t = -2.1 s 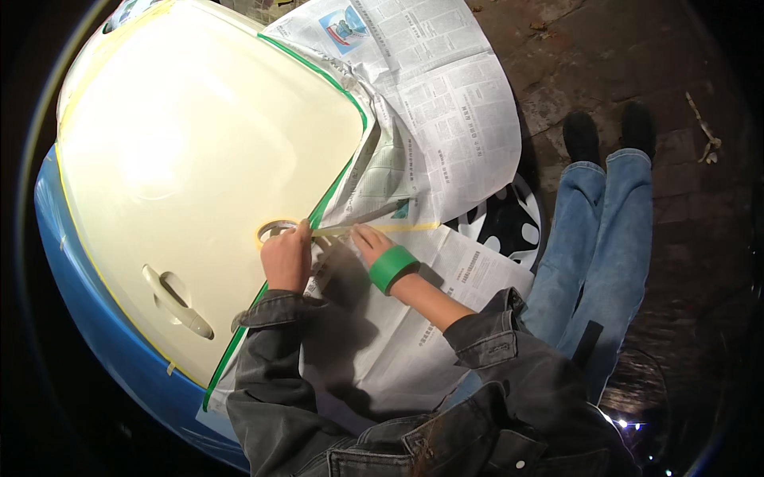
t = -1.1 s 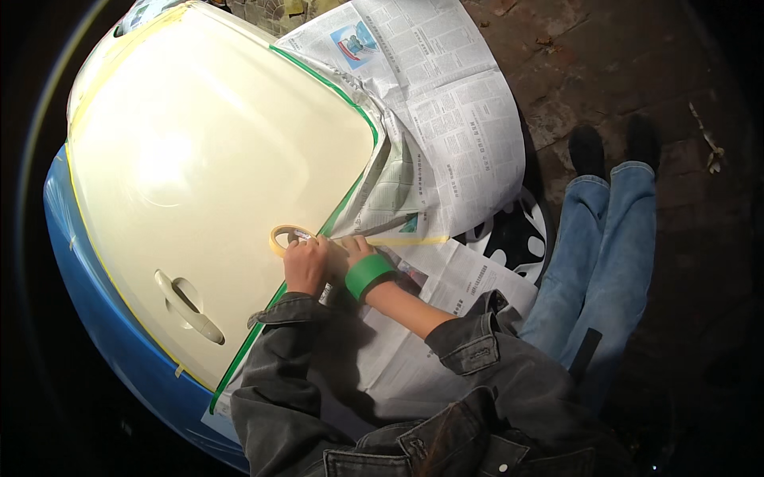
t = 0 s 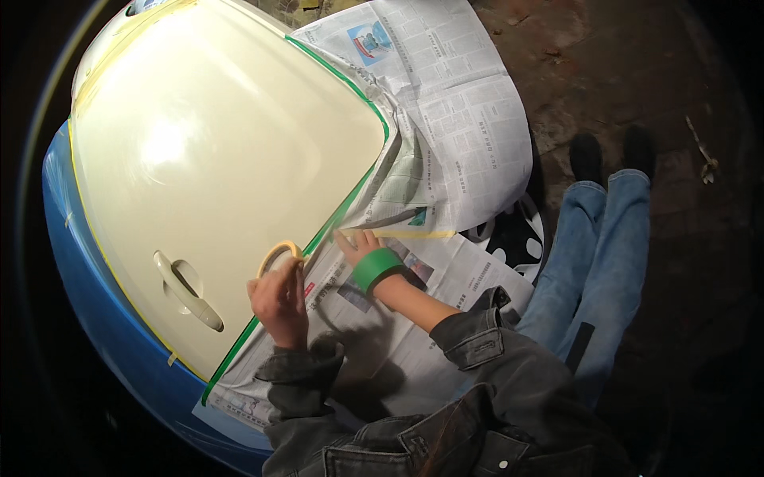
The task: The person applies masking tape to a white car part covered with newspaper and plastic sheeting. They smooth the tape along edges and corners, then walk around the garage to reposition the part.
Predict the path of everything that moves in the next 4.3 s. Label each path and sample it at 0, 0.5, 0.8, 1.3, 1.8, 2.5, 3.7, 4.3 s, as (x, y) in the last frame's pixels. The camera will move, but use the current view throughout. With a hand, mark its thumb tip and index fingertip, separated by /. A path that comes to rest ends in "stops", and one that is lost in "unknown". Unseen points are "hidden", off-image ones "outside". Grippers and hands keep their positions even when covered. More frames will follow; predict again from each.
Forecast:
yellow masking tape roll: (279, 262) (366, 304) (419, 313) (521, 330) (517, 289) (482, 197) (454, 4) outside
left hand: (300, 267)/(298, 259) (377, 316)/(374, 296) (415, 318)/(418, 295) (506, 364)/(491, 307) (487, 246)/(499, 219) (461, 191)/(474, 188) (296, 32)/(291, 43) (292, 23)/(284, 36)
right hand: (355, 255)/(338, 230) (380, 243)/(369, 228) (440, 260)/(435, 247) (535, 316)/(519, 292) (541, 254)/(535, 261) (476, 176)/(477, 182) outside outside

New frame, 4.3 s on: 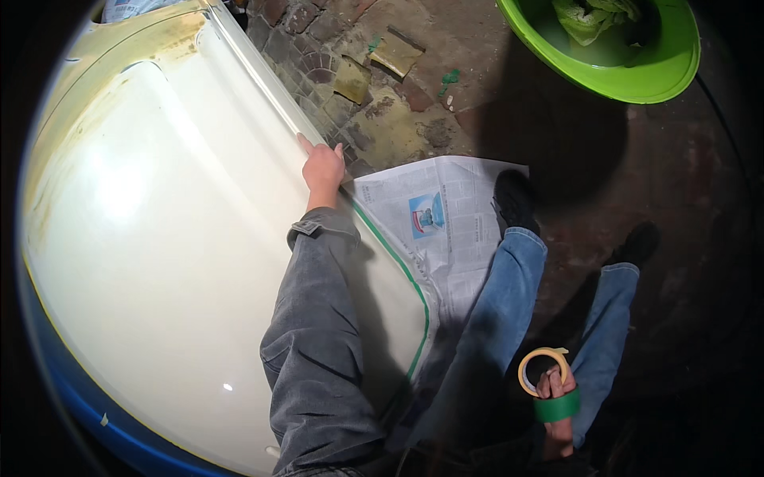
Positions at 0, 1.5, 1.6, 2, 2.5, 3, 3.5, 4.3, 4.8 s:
yellow masking tape roll: (543, 372) (550, 355) (551, 354) (561, 357) (558, 396) outside hidden hidden hidden
left hand: (340, 146)/(323, 155) (424, 201)/(429, 223) (431, 215)/(433, 232) (472, 311)/(465, 306) (478, 354)/(463, 335) outside unknown
right hand: (554, 372)/(550, 372) (557, 350)/(554, 349) (557, 348)/(554, 346) (563, 351)/(563, 346) (554, 402)/(557, 382) outside unknown

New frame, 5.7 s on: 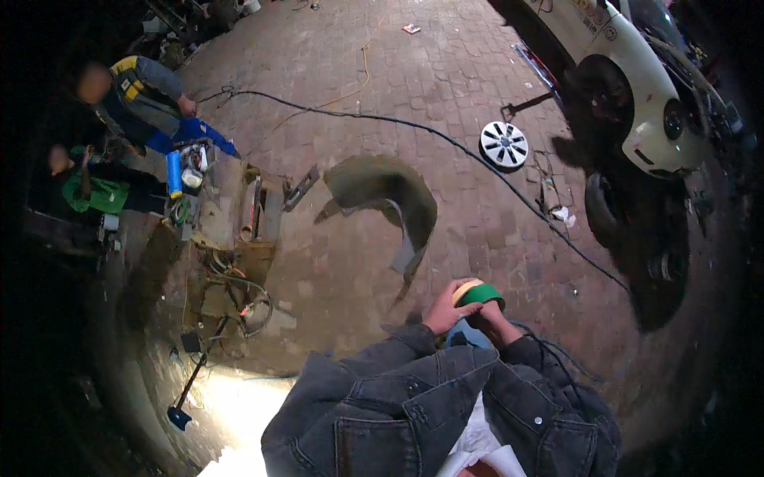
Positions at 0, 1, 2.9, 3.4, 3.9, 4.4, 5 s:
yellow masking tape roll: (466, 291) (455, 39) outside outside outside outside outside
left hand: (478, 308)/(473, 282) (466, 36)/(456, 36) outside outside outside outside outside
right hand: (471, 293)/(463, 291) (464, 33)/(457, 36) outside outside outside outside outside

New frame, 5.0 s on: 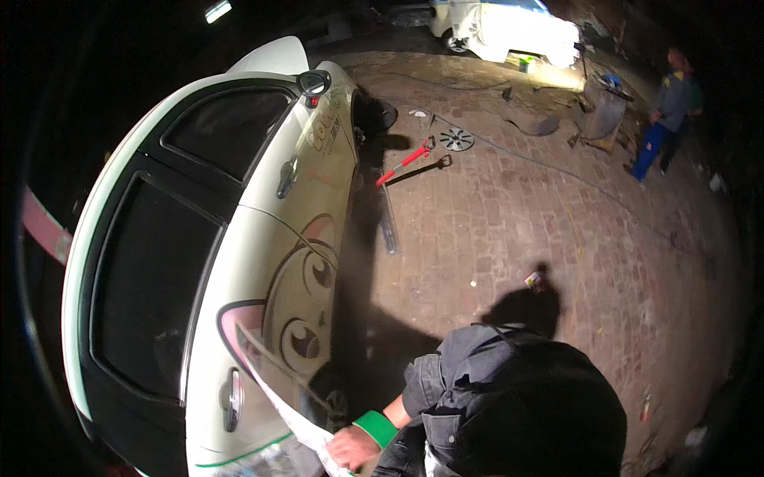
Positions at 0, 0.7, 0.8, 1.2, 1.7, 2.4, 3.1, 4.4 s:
yellow masking tape roll: (327, 421) (374, 289) (394, 258) (438, 184) (470, 131) (470, 83) (466, 38) (458, 46)
newspaper sheet edged with green tape: (298, 399) (384, 240) (398, 217) (475, 133) (500, 96) (499, 47) (489, 29) (482, 17)
left hand: (313, 436)/(304, 434) (391, 286)/(379, 282) (409, 256)/(401, 254) (463, 187)/(464, 193) (474, 127)/(473, 137) (475, 81)/(474, 83) (472, 37)/(468, 39) (461, 46)/(461, 48)
right hand: (347, 473)/(347, 461) (486, 229)/(490, 220) (487, 202)/(491, 195) (490, 128)/(494, 127) (499, 84)/(503, 84) (502, 36)/(505, 36) (481, 22)/(483, 20) (487, 11)/(489, 11)

